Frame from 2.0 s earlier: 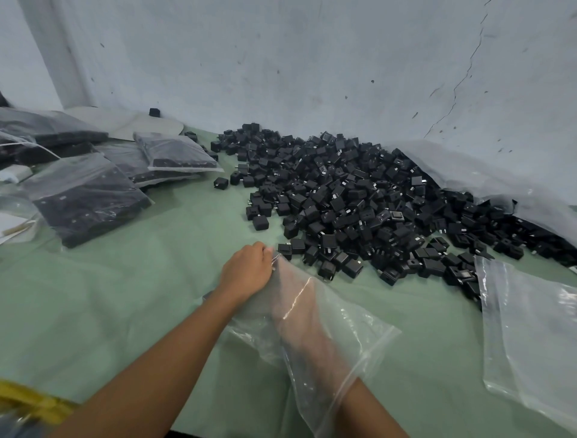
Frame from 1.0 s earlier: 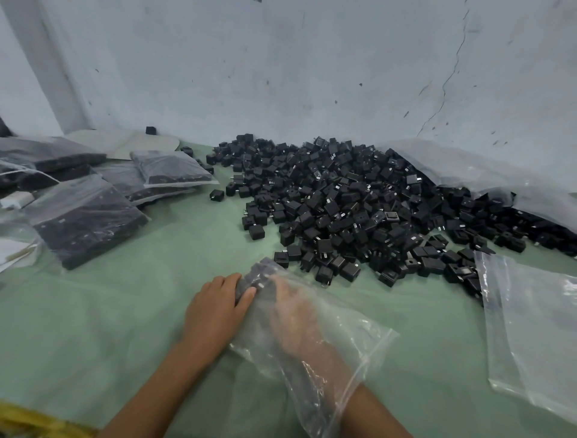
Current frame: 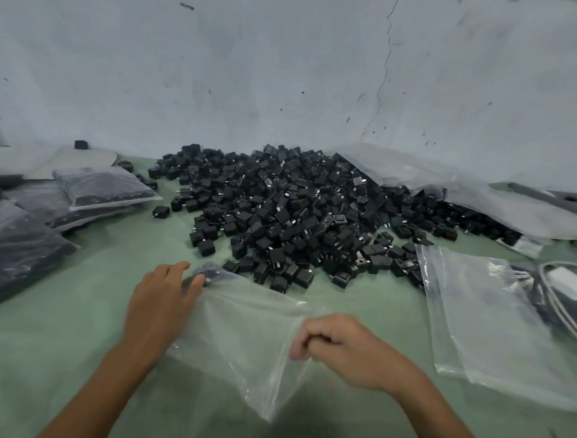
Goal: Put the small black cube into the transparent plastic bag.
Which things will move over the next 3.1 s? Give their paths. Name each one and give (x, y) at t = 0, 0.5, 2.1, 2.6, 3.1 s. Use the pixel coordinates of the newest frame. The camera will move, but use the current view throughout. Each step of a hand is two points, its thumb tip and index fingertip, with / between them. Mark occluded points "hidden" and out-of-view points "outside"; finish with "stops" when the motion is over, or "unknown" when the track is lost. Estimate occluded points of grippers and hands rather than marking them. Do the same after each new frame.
transparent zip plastic bag: (243, 330) (235, 318) (226, 333) (227, 322) (236, 323)
small black cube adapter: hidden (316, 269) hidden (146, 341) (146, 341)
left hand: (198, 280)/(187, 270) (336, 371)/(308, 317) (291, 387)/(303, 344) (285, 374)/(296, 332) (296, 373)/(302, 332)
right hand: (312, 344)/(293, 354) (305, 274)/(313, 268) unknown

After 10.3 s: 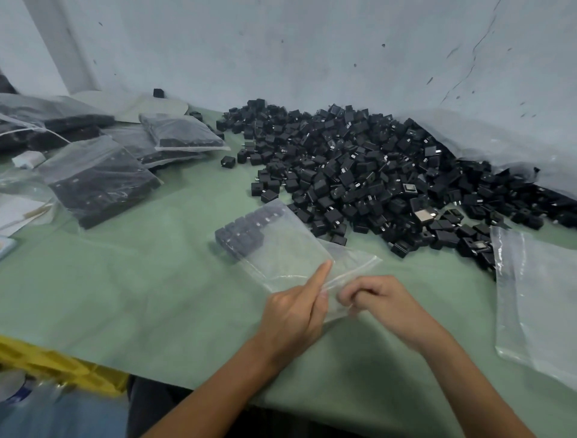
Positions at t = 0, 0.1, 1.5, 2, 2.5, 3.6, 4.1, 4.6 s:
small black cube adapter: hidden hidden (277, 232) (270, 232) (264, 233) (264, 233) (264, 233) hidden
right hand: (364, 299)/(346, 302) (392, 274)/(377, 277) (328, 301)/(316, 308) unknown

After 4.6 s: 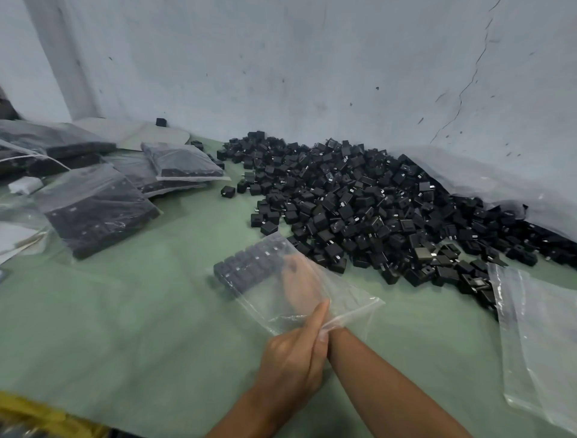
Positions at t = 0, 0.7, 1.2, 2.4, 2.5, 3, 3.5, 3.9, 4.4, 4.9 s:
transparent zip plastic bag: (290, 289) (293, 295) (297, 295) (290, 290) (290, 290) (289, 289) (291, 294) (290, 299) stops
small black cube adapter: hidden hidden (413, 256) hidden hidden hidden (278, 259) stops
small black cube adapter: hidden hidden hidden (381, 284) (381, 284) (381, 284) (381, 284) (383, 287) (412, 335) (310, 288)
left hand: (321, 325)/(321, 297) (322, 327)/(322, 299) (324, 329)/(324, 301) (323, 326)/(324, 300) (323, 330)/(324, 301) (323, 330)/(325, 298) (326, 342)/(328, 311) (326, 339)/(332, 311) (327, 337)/(329, 304) (321, 330)/(324, 296)

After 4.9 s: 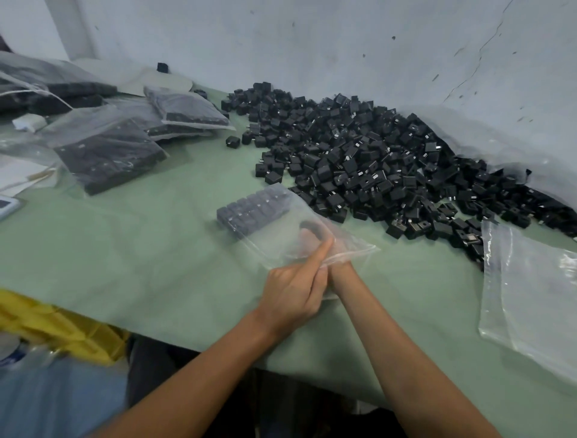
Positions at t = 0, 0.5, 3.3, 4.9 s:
transparent zip plastic bag: (290, 235) (287, 231) (296, 250) (297, 254)
left hand: (320, 261)/(324, 233) (320, 263)/(324, 236) (296, 203)/(291, 182) (292, 186)/(289, 189)

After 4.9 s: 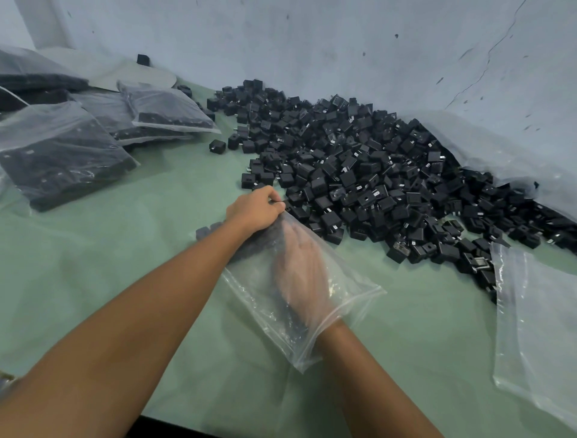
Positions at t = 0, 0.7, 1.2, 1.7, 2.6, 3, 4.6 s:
transparent zip plastic bag: (287, 278) (287, 279) (283, 277) (283, 277) (281, 281) (296, 289) (279, 276)
left hand: (282, 201)/(278, 204) (278, 199)/(277, 199) (257, 199)/(259, 207) (249, 204)/(242, 224) (242, 211)/(238, 217) (322, 263)/(317, 266) (327, 329)/(343, 285)

